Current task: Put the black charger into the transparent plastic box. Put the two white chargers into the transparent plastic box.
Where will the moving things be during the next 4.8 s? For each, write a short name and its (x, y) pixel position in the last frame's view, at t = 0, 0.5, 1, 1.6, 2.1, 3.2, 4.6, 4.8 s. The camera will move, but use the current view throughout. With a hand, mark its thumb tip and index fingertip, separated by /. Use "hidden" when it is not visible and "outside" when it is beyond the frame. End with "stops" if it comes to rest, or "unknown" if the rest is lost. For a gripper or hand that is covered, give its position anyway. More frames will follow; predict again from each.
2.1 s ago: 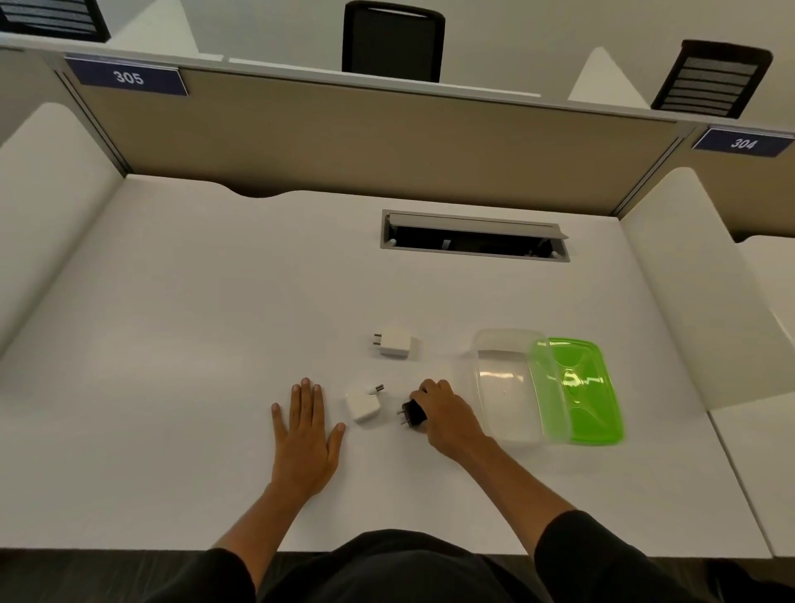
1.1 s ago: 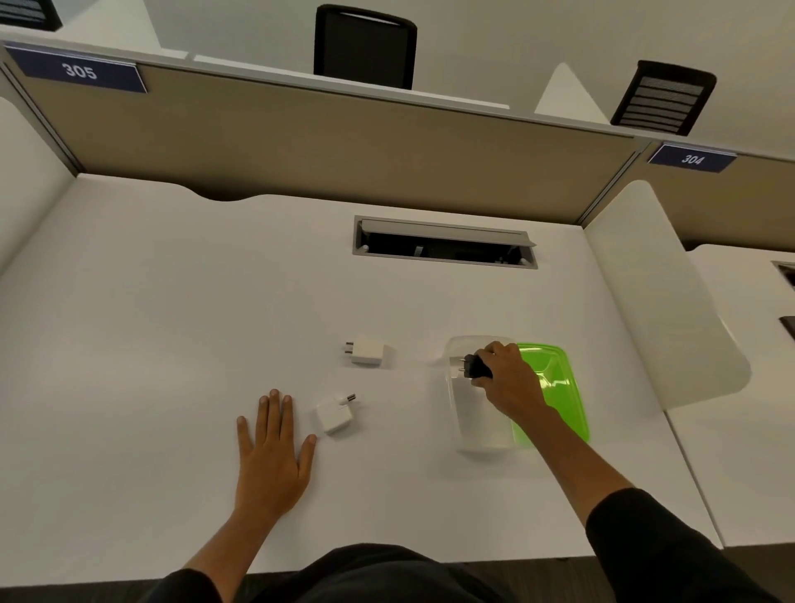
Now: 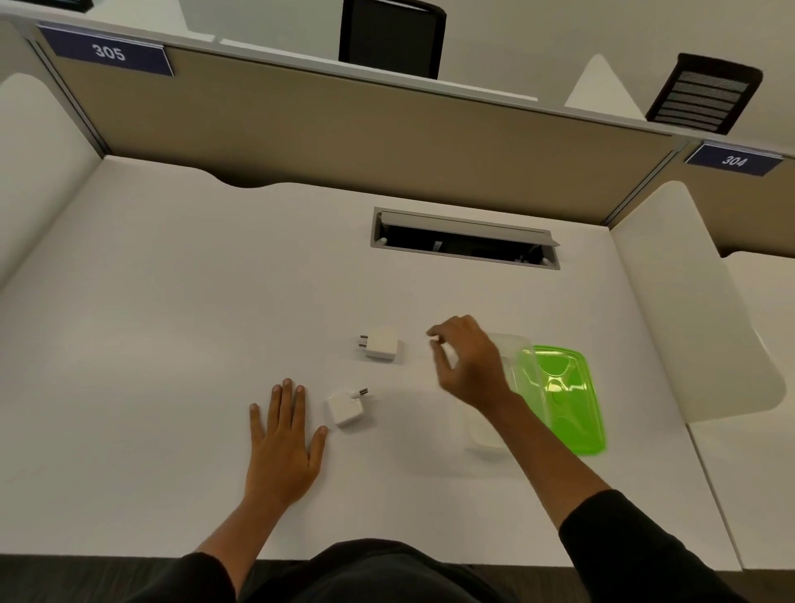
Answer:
square white charger: (345, 408) (343, 407) (402, 350) (496, 381) (491, 395) (498, 396) stops
rectangular white charger: (381, 344) (381, 344) (381, 344) (381, 344) (381, 344) (380, 346) (510, 360) (498, 395)
right hand: (440, 339)/(436, 333) (357, 424)/(342, 387) (399, 373)/(402, 334) (495, 402)/(498, 366) (494, 416)/(497, 383) (385, 366)/(389, 336) (500, 376)/(511, 349) (490, 413)/(492, 382)

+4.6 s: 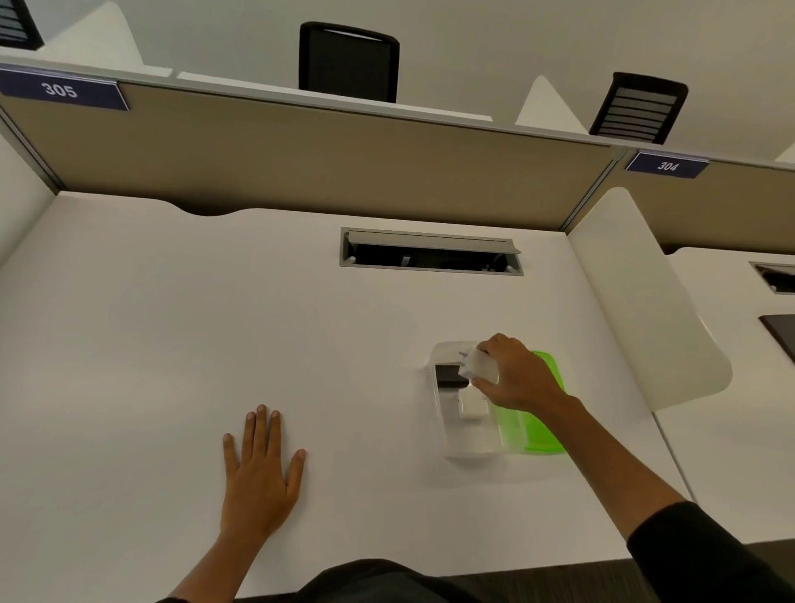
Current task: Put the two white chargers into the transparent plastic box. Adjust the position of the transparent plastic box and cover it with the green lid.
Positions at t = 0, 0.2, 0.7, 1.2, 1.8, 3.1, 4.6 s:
black charger: (451, 375) (451, 375) (451, 375) (451, 375) (451, 375) (361, 391) (346, 407)
square white charger: (473, 403) (473, 403) (473, 403) (473, 403) (473, 403) (394, 384) (375, 385)
rectangular white charger: (481, 366) (473, 402) (461, 432) (460, 433) (462, 434) (417, 413) (404, 402)
transparent plastic box: (476, 398) (476, 398) (476, 398) (476, 398) (476, 398) (393, 389) (379, 400)
left hand: (298, 455)/(271, 417) (298, 455)/(271, 417) (298, 455)/(271, 417) (298, 455)/(271, 416) (394, 399)/(383, 381) (368, 410)/(333, 388) (312, 410)/(309, 406)
right hand: (472, 382)/(481, 355) (466, 419)/(466, 389) (460, 448)/(456, 418) (455, 450)/(456, 417) (495, 409)/(506, 400) (456, 370)/(445, 362) (520, 459)/(526, 441)

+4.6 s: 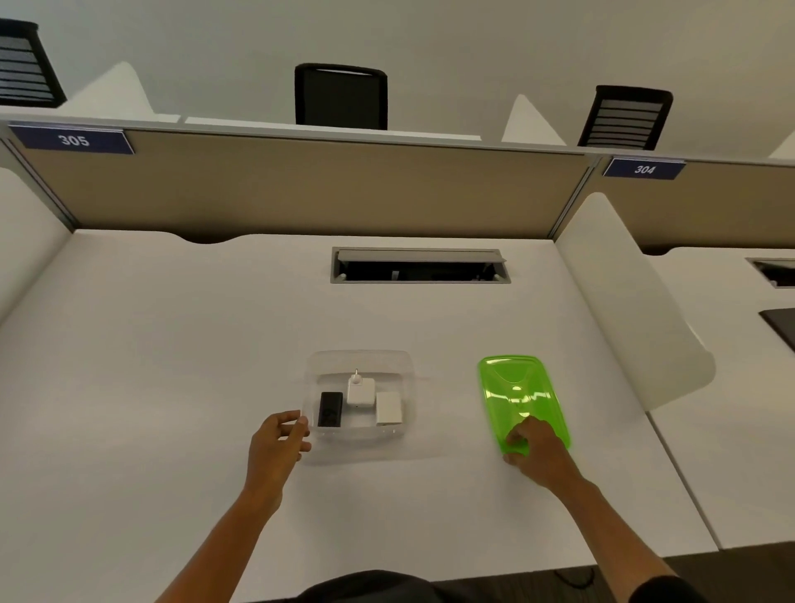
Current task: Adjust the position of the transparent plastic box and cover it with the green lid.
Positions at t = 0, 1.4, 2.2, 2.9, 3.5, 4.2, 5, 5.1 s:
green plastic lid: (523, 402) (367, 367) (362, 389) stops
left hand: (299, 418)/(298, 415) (320, 387)/(309, 361) (324, 409)/(308, 399) (311, 373)/(310, 366) (308, 356)/(314, 365) (308, 394)/(304, 398) (312, 408)/(304, 411) (313, 408)/(304, 410)
right hand: (507, 461)/(513, 444) (428, 340)/(423, 339) (396, 367)/(413, 363) (411, 359)/(402, 377) (406, 354)/(409, 367) (404, 398)/(414, 404) (402, 415)/(414, 413) (402, 415)/(413, 413)

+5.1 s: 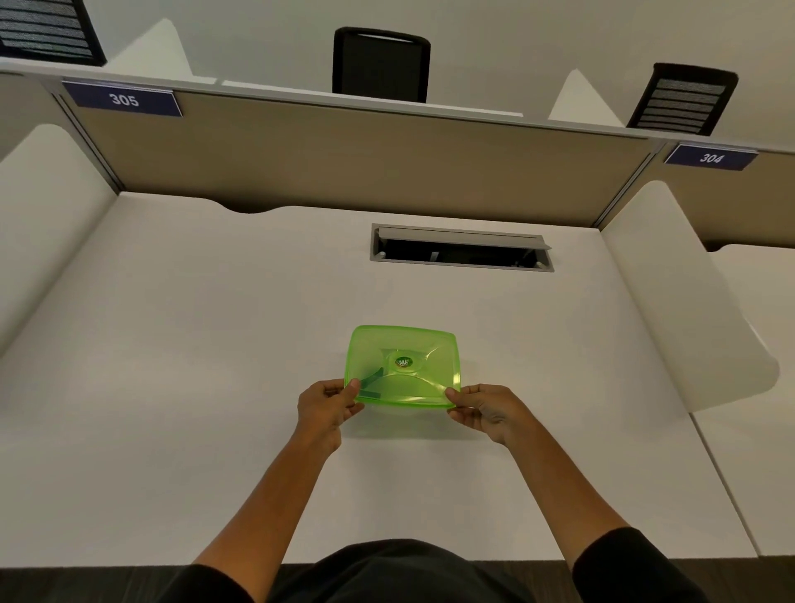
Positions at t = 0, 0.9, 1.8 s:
transparent plastic box: (402, 383) (402, 379) (395, 286)
green plastic lid: (402, 366) (402, 361) (395, 268)
left hand: (357, 385)/(348, 386) (355, 383)/(346, 376) (354, 293)/(349, 286)
right hand: (446, 398)/(456, 398) (447, 391)/(460, 390) (436, 300)/(440, 295)

